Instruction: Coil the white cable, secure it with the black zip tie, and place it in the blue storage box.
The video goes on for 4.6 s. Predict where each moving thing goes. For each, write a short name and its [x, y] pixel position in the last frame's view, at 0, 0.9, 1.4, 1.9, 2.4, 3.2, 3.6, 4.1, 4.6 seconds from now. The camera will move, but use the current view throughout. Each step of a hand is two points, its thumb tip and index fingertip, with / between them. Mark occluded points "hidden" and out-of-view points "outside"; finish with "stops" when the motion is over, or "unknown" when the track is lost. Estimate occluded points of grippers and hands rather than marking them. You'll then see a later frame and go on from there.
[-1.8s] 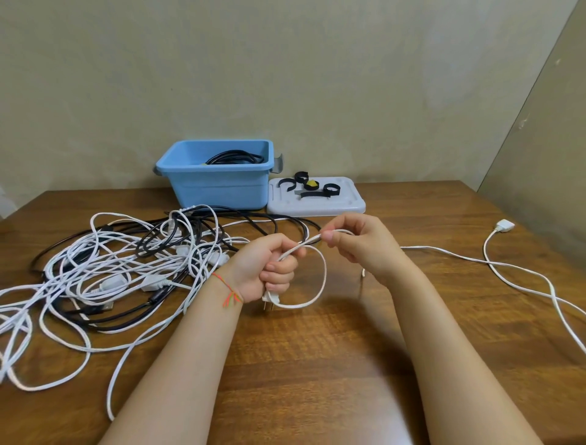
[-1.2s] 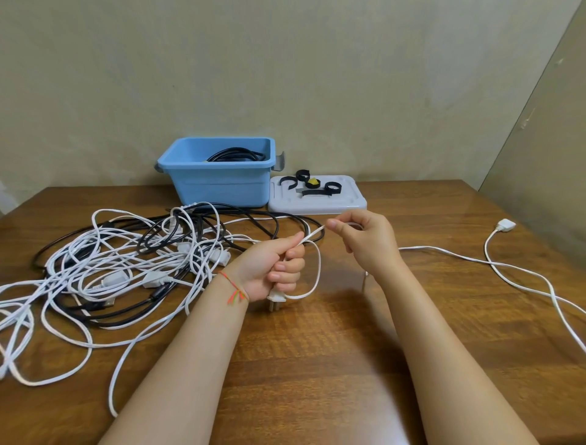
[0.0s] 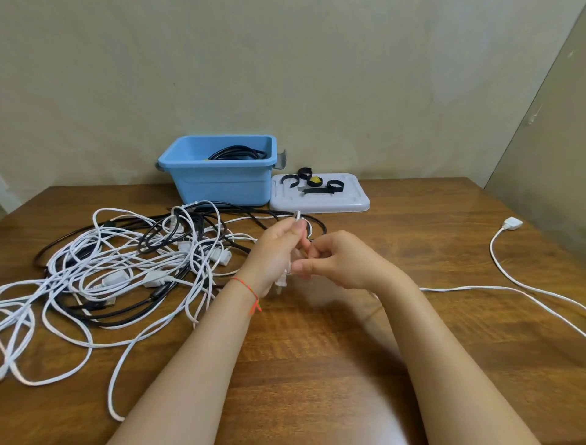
white cable: [300, 250] [311, 256] [314, 252] [288, 241] [274, 233] [304, 252] [316, 265] [311, 261] [313, 260]
left hand: [303, 218]/[307, 245] [295, 222]/[290, 242] [298, 227]/[302, 239] [259, 216]/[260, 231] [246, 206]/[257, 222] [307, 229]/[324, 251] [310, 224]/[299, 249] [299, 224]/[286, 247] [305, 226]/[318, 247]
right hand: [292, 266]/[317, 270] [313, 236]/[310, 235] [327, 221]/[323, 235] [329, 231]/[337, 238] [334, 248]/[340, 253] [312, 235]/[313, 233] [312, 224]/[330, 234] [311, 228]/[312, 246] [323, 211]/[344, 241]

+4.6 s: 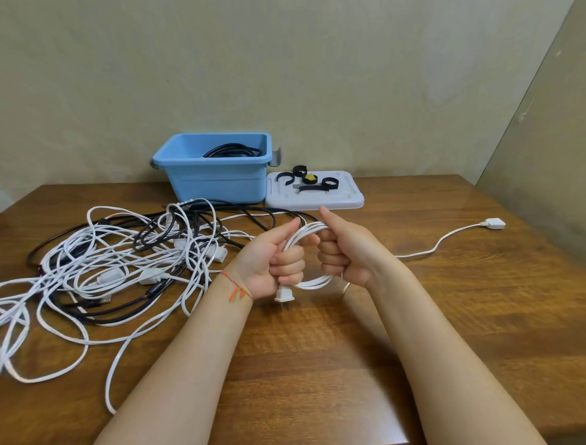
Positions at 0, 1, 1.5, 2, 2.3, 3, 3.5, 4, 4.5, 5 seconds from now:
white cable: [309, 256] [271, 229] [297, 253] [294, 244] [310, 257] [256, 226] [294, 218] [303, 233] [309, 274] [310, 229]
left hand: [300, 223]/[314, 243] [252, 210]/[252, 219] [302, 222]/[306, 241] [300, 223]/[314, 234] [304, 223]/[304, 242] [219, 203]/[227, 219] [296, 211]/[297, 233] [308, 224]/[299, 247] [309, 242]/[304, 250] [302, 200]/[311, 214]
right hand: [318, 208]/[338, 236] [319, 259]/[323, 263] [310, 241]/[304, 236] [308, 232]/[306, 237] [314, 221]/[326, 225] [341, 227]/[345, 228] [296, 269]/[295, 273] [305, 249]/[315, 244] [308, 233]/[300, 238] [321, 200]/[315, 209]

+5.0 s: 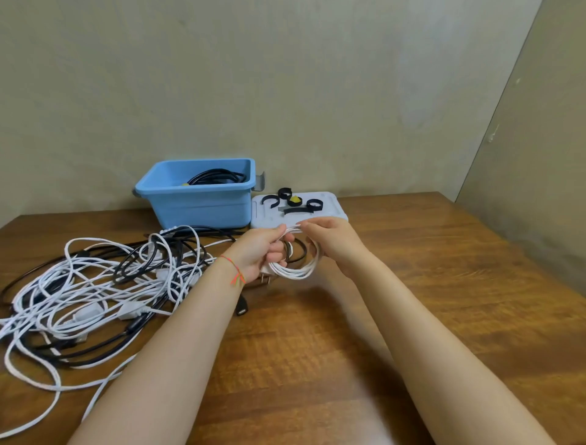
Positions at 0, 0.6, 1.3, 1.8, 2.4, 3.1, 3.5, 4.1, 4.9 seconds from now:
white cable: [294, 254] [275, 249] [275, 249] [274, 256] [271, 299] [268, 297] [274, 298] [279, 303] [280, 303]
black cable tie strap: [298, 209] [298, 209] [291, 211] [286, 260] [273, 274] [274, 274] [290, 262] [283, 258] [279, 260]
left hand: [285, 225]/[294, 239] [269, 227]/[275, 239] [267, 226]/[274, 238] [269, 221]/[273, 238] [271, 262]/[268, 274] [266, 265]/[268, 259] [274, 262]/[279, 257] [275, 263]/[276, 258] [277, 264]/[281, 261]
right hand: [304, 224]/[298, 234] [301, 221]/[284, 208] [297, 204]/[289, 203] [291, 264]/[277, 263] [284, 272]/[277, 273] [274, 280]/[268, 269] [275, 277]/[285, 244] [281, 275]/[278, 258] [282, 271]/[287, 268]

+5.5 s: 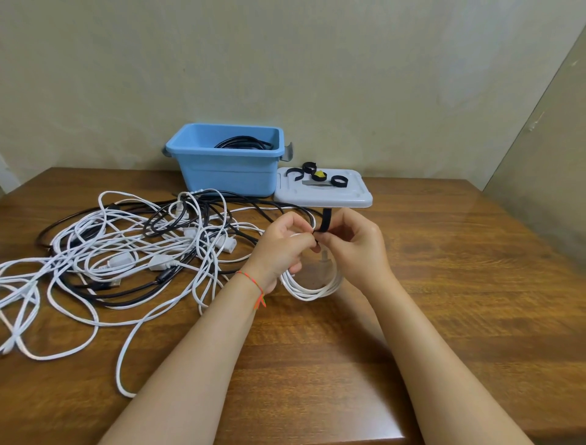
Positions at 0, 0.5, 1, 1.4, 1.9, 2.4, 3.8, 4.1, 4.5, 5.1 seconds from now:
white cable: [309, 269] [313, 271] [311, 268] [312, 272] [308, 264] [309, 262] [311, 267] [308, 267] [316, 264] [323, 271]
black cable tie strap: [324, 223] [332, 219] [319, 223] [318, 227] [315, 234] [312, 248] [311, 235] [306, 235] [319, 222] [325, 231]
left hand: [310, 241]/[310, 234] [319, 245]/[308, 239] [319, 237]/[310, 235] [319, 241]/[314, 238] [312, 232]/[314, 226] [309, 228]/[311, 228] [304, 237]/[306, 240] [302, 237]/[305, 240] [310, 233]/[314, 234] [319, 240]/[319, 231]
right hand: [318, 237]/[323, 234] [319, 238]/[323, 232] [322, 235]/[311, 241] [318, 235]/[316, 242] [316, 234]/[313, 241] [316, 233]/[318, 237] [314, 248]/[311, 240] [312, 243]/[311, 238] [321, 235]/[324, 231] [323, 241]/[338, 236]

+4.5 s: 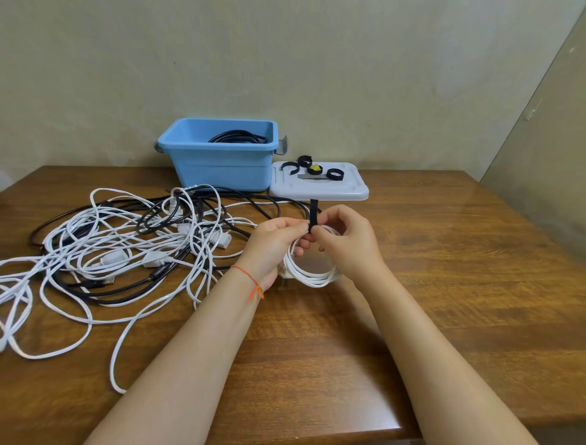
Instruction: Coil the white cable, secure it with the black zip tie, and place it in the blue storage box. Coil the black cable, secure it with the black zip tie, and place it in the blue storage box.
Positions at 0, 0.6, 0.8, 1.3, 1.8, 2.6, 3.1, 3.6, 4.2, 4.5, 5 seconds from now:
white cable: [311, 258] [318, 264] [317, 263] [313, 263] [313, 255] [281, 131] [207, 112] [218, 142] hidden hidden hidden
black cable tie strap: [313, 216] [319, 224] [317, 223] [316, 230] [318, 227] [286, 115] [209, 97] hidden hidden hidden hidden
black cable: [274, 199] [274, 199] [274, 199] [274, 199] [274, 199] [274, 199] [274, 199] [274, 199] [274, 199] [263, 210] [300, 216]
left hand: [304, 227]/[309, 227] [313, 234]/[314, 224] [313, 231]/[309, 224] [310, 230]/[309, 226] [309, 226]/[316, 217] [233, 160]/[243, 156] [180, 142]/[173, 133] [187, 141]/[185, 134] [217, 177]/[225, 180] [240, 235]/[248, 216] [241, 239]/[237, 222]
right hand: [315, 229]/[319, 224] [317, 234]/[332, 229] [316, 232]/[325, 226] [315, 234]/[315, 232] [319, 224]/[310, 236] [289, 120]/[283, 129] [214, 97]/[219, 109] [213, 127]/[218, 142] [248, 194]/[252, 203] [255, 233]/[256, 231] [335, 222]/[339, 228]

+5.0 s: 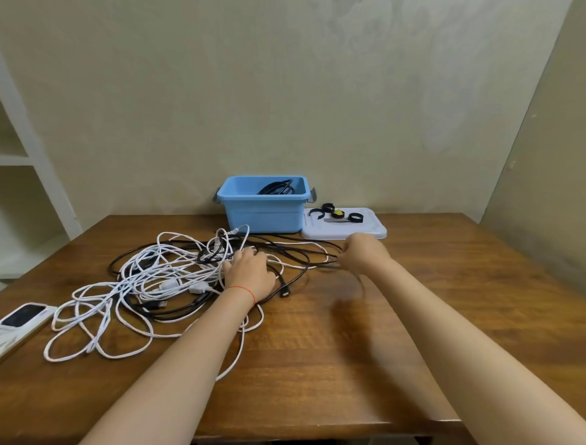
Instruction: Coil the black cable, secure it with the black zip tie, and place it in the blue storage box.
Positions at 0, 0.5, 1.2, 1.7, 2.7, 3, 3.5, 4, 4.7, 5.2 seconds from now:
black cable: [316, 252] [294, 259] [340, 268] [330, 266] [347, 275] [349, 275] [354, 267] [343, 265] [334, 256] [343, 267]
left hand: [269, 270]/[265, 257] [281, 290]/[251, 253] [272, 275]/[238, 250] [281, 250]/[283, 235] [293, 251]/[294, 252] [292, 255]/[293, 245] [282, 256]/[274, 237] [285, 263]/[274, 244] [239, 241]/[239, 233] [301, 263]/[307, 241]
right hand: [345, 255]/[349, 260] [290, 273]/[301, 259] [377, 276]/[387, 274] [344, 259]/[341, 258] [378, 256]/[372, 253] [297, 256]/[294, 252] [367, 239]/[362, 239] [293, 258]/[294, 256] [333, 227]/[327, 223] [316, 243]/[318, 248]

